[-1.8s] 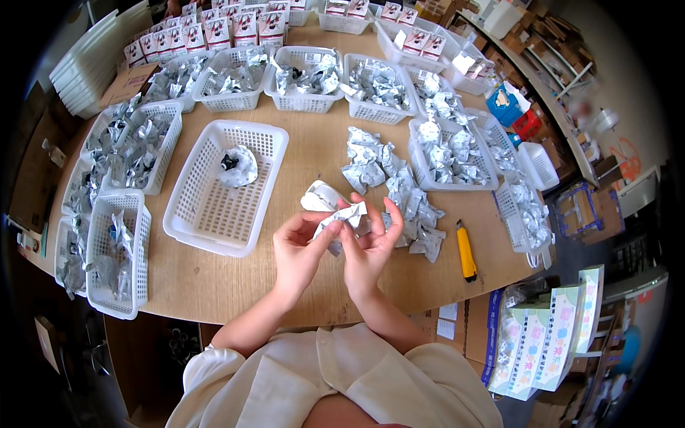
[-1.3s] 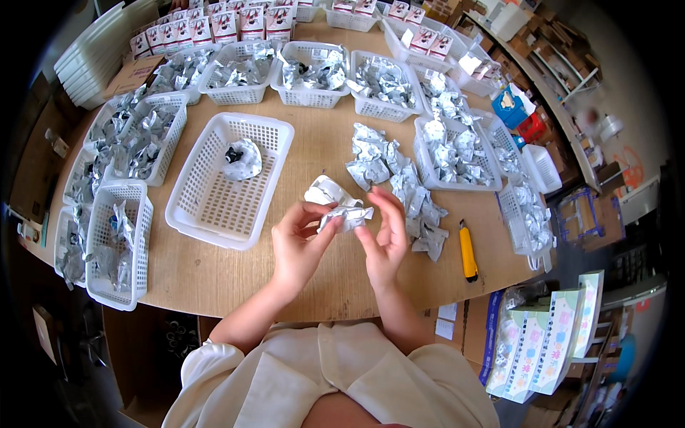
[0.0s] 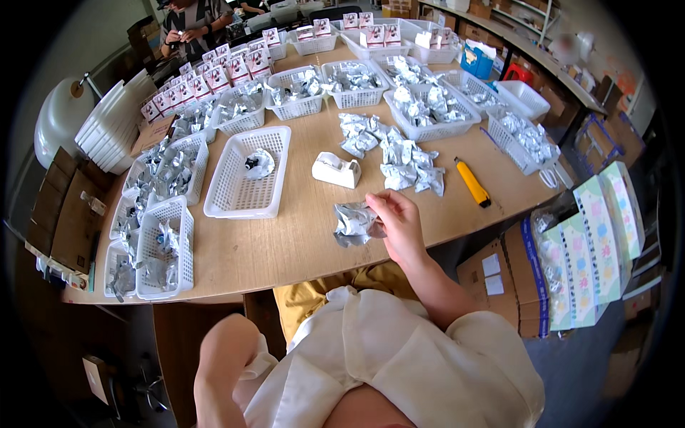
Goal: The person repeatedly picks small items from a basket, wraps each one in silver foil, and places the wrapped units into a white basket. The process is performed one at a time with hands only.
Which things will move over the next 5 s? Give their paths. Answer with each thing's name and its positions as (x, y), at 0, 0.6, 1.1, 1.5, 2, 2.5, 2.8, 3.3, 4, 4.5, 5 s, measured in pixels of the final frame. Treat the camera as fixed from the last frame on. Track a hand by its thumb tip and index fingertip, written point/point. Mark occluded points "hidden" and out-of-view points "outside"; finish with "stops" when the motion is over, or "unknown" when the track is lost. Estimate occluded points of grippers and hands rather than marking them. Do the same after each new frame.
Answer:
silver foil packet: (355, 223) (356, 228) (364, 220) (339, 202) (311, 181) (326, 184) (335, 191) (340, 190) (341, 193) (337, 170) (339, 168)
left hand: outside outside (291, 304)/(286, 279) (322, 200)/(319, 197) (298, 184)/(293, 183) (316, 196)/(320, 175) (327, 206)/(330, 186) (329, 201)/(335, 186) (331, 203)/(337, 188) (328, 190)/(329, 169) (330, 188)/(332, 164)
right hand: (370, 198)/(368, 202) (371, 206)/(373, 211) (377, 206)/(379, 203) (353, 186)/(343, 182) (323, 176)/(318, 168) (336, 171)/(331, 166) (366, 150)/(364, 146) (353, 169)/(358, 169) (371, 179)/(369, 180) (343, 177)/(344, 178) (336, 179)/(337, 174)

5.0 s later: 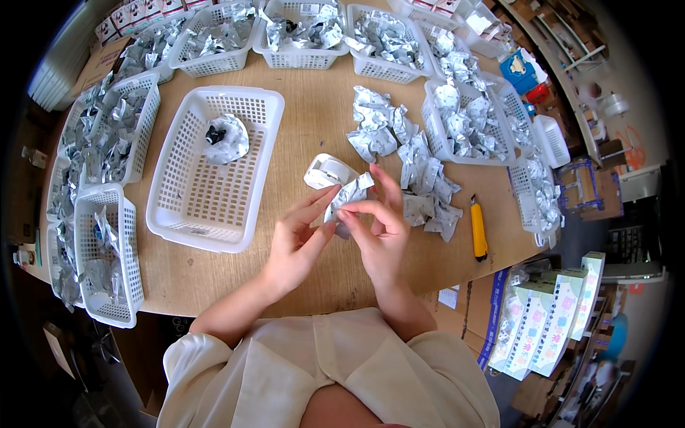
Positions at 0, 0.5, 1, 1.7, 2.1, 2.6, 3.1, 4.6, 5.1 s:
silver foil packet: (348, 200) (354, 200) (348, 192) (341, 210) (336, 216) (349, 204) (325, 178) (257, 221) (249, 219)
white plastic basket: (216, 168) (216, 168) (216, 168) (216, 168) (216, 168) (216, 168) (254, 170) (260, 175) (260, 175)
silver foil packet: hidden hidden (413, 209) (413, 209) (413, 209) (413, 209) (413, 209) (276, 203) (281, 221)
silver foil packet: hidden hidden hidden hidden hidden hidden hidden (409, 209) (344, 204)
left hand: (329, 226)/(339, 190) (333, 213)/(340, 188) (315, 191)/(333, 195) (339, 210)/(343, 193) (334, 212)/(336, 201) (236, 201)/(222, 168) (199, 216)/(188, 193) (251, 232)/(250, 211) (240, 235)/(243, 211)
right hand: (340, 215)/(345, 211) (337, 215)/(397, 169) (328, 216)/(376, 165) (353, 197)/(356, 172) (351, 208)/(354, 182) (364, 200)/(366, 178) (323, 211)/(336, 159) (291, 201)/(288, 180) (379, 200)/(370, 174)

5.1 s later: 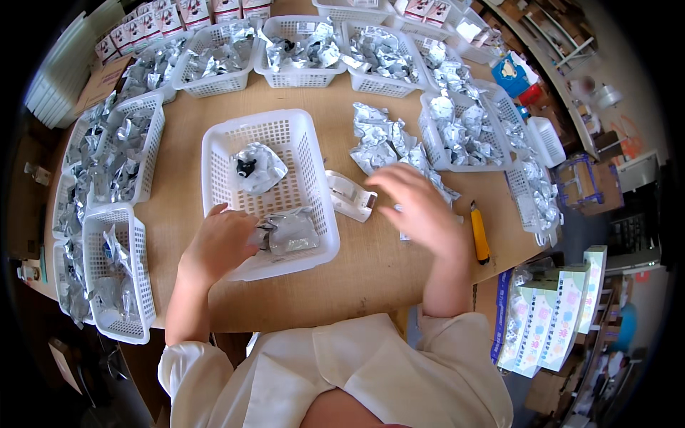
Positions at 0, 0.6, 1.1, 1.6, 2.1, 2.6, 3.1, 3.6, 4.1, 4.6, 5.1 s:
small black figurine: (245, 167) (245, 167) (245, 167) (245, 167) (245, 167) (243, 162) (242, 159) (380, 252) (374, 254) stops
small translucent plastic bag: (257, 171) (257, 171) (257, 171) (257, 171) (257, 171) (257, 177) (263, 173) (375, 259) stops
opened silver foil pouch: (267, 170) (267, 170) (267, 170) (267, 170) (267, 170) (259, 171) (267, 168) (380, 260) stops
silver foil packet: (445, 229) (445, 229) (445, 229) (440, 239) (248, 204) (258, 212) (258, 212) hidden hidden hidden hidden
silver foil packet: (353, 219) (287, 217) (288, 229) stops
bunch of silver foil packets: (371, 139) (371, 139) (371, 139) (371, 139) (371, 139) (371, 139) (371, 139) (371, 139) (371, 139) (366, 143) (355, 129)
bunch of silver foil packets: (426, 180) (426, 180) (426, 180) (426, 180) (426, 180) (426, 180) (426, 180) (426, 180) (434, 187) (415, 166) (422, 169)
left hand: (251, 251)/(253, 228) (237, 246)/(242, 233) (243, 239)/(249, 218) (220, 204)/(219, 186) (228, 187)/(227, 171) (239, 177)/(243, 172) (252, 168)/(251, 154) (289, 241)/(291, 219) (366, 178)/(369, 146) (373, 174)/(384, 123) (365, 138)/(364, 101)
right hand: (384, 213)/(374, 189) (306, 235)/(296, 196) (444, 210)/(439, 189) (446, 241)/(452, 223) (261, 210)/(251, 191) (260, 162)/(265, 153) (254, 154)/(249, 146) (374, 252)/(376, 235) (427, 210)/(445, 187) (405, 184)/(427, 164) (412, 183)/(428, 168)

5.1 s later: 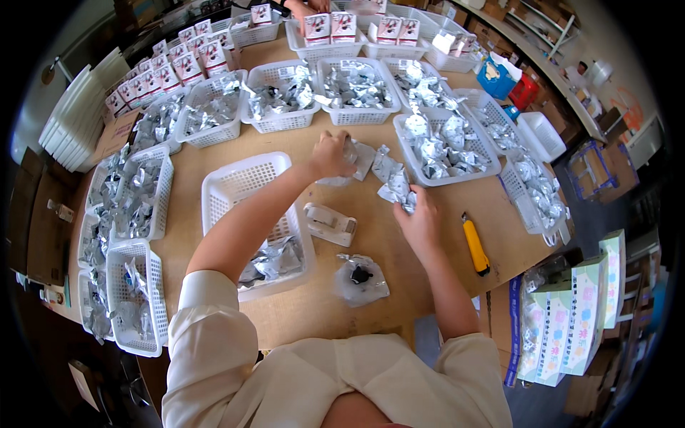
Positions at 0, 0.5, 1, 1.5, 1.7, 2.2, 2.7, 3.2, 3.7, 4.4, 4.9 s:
small black figurine: (360, 275) (360, 275) (360, 275) (360, 275) (360, 275) (360, 275) (360, 275) (360, 275) (360, 275) (355, 275) (372, 268)
bunch of silver foil packets: (339, 162) (233, 198) (247, 210) (281, 195) (268, 206) (254, 196) stops
bunch of silver foil packets: (397, 189) (242, 212) (233, 227) (233, 227) (233, 227) hidden hidden hidden hidden hidden hidden
bunch of silver foil packets: (371, 162) (371, 162) (357, 157) (361, 155) (352, 147) (247, 222) (266, 230) (259, 233) (259, 227) stops
left hand: (349, 168)/(344, 134) (243, 207)/(244, 168) (252, 212)/(248, 175) (275, 208)/(269, 191) (266, 194)/(250, 190) (226, 225)/(229, 198) (250, 254)/(255, 236) (246, 262)/(250, 253) (317, 316)/(319, 303) (334, 282)/(332, 277) (337, 292)/(340, 285)
right hand: (397, 204)/(411, 188) (266, 222)/(271, 196) (331, 164)/(337, 136) (357, 169)/(360, 141) (348, 159)/(358, 129) (252, 241)/(243, 199) (293, 218)/(282, 217) (288, 244)/(281, 241) (372, 272)/(373, 258) (365, 283)/(366, 270) (372, 281)/(375, 261)

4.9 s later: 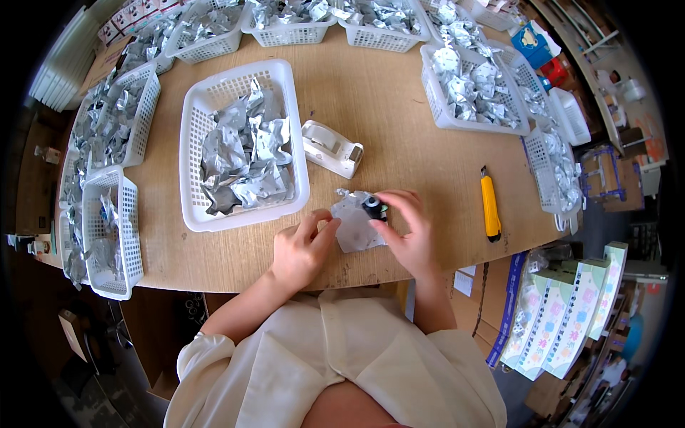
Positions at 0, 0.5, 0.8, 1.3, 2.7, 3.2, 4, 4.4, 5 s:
small black figurine: (375, 208) (385, 221) (383, 212) (384, 229) (380, 195) hidden hidden (356, 177) (363, 166)
small translucent plastic bag: (353, 227) (362, 225) (355, 238) (359, 228) (383, 200) (370, 194) (375, 193) (361, 175) (361, 167)
left hand: (329, 232)/(333, 223) (334, 238)/(350, 221) (336, 236)/(347, 226) (339, 232)/(346, 222) (369, 216)/(362, 162) (353, 157)/(366, 149) (353, 170)/(360, 157) (348, 177)/(366, 147) (342, 158)/(352, 146)
right hand: (373, 224)/(379, 200) (386, 237)/(381, 207) (389, 226)/(384, 198) (384, 240)/(379, 207) (409, 203)/(420, 204) (392, 180)/(399, 179) (393, 173)/(400, 165) (398, 154)/(400, 149) (374, 152)/(379, 129)

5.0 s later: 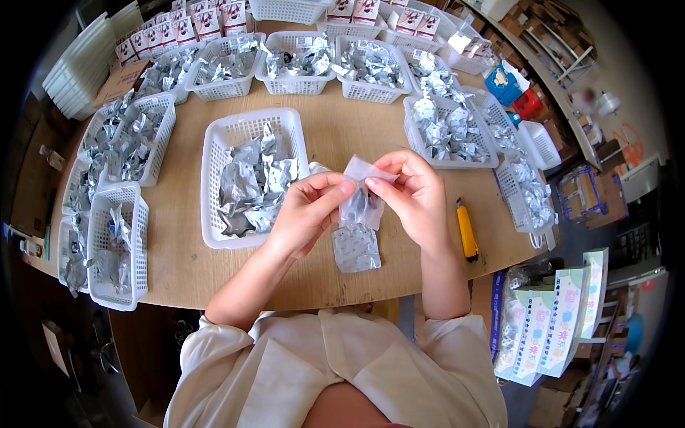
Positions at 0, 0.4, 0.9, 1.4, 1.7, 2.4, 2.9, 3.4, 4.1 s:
small black figurine: (362, 195) (365, 196) (379, 213) (362, 245) (377, 240) (261, 158) (265, 169) (265, 166) (265, 177)
small translucent plastic bag: (363, 193) (362, 186) (382, 207) (357, 246) (370, 242) (256, 162) (259, 165) (261, 161) (258, 174)
opened silver foil pouch: (355, 247) (355, 247) (355, 247) (357, 255) (369, 246) (256, 171) (261, 179) (261, 189) hidden
left hand: (346, 188)/(353, 181) (353, 210)/(350, 180) (357, 223)/(360, 203) (338, 244)/(335, 230) (336, 243)/(334, 229) (217, 184)/(206, 165) (252, 190)/(243, 173) (252, 186)/(247, 166) (252, 195)/(246, 182)
right hand: (371, 183)/(374, 167) (371, 188)/(372, 172) (394, 199)/(393, 196) (362, 242)/(362, 237) (381, 229)/(380, 220) (266, 161)/(266, 147) (269, 177)/(268, 141) (267, 175)/(262, 132) (273, 188)/(267, 170)

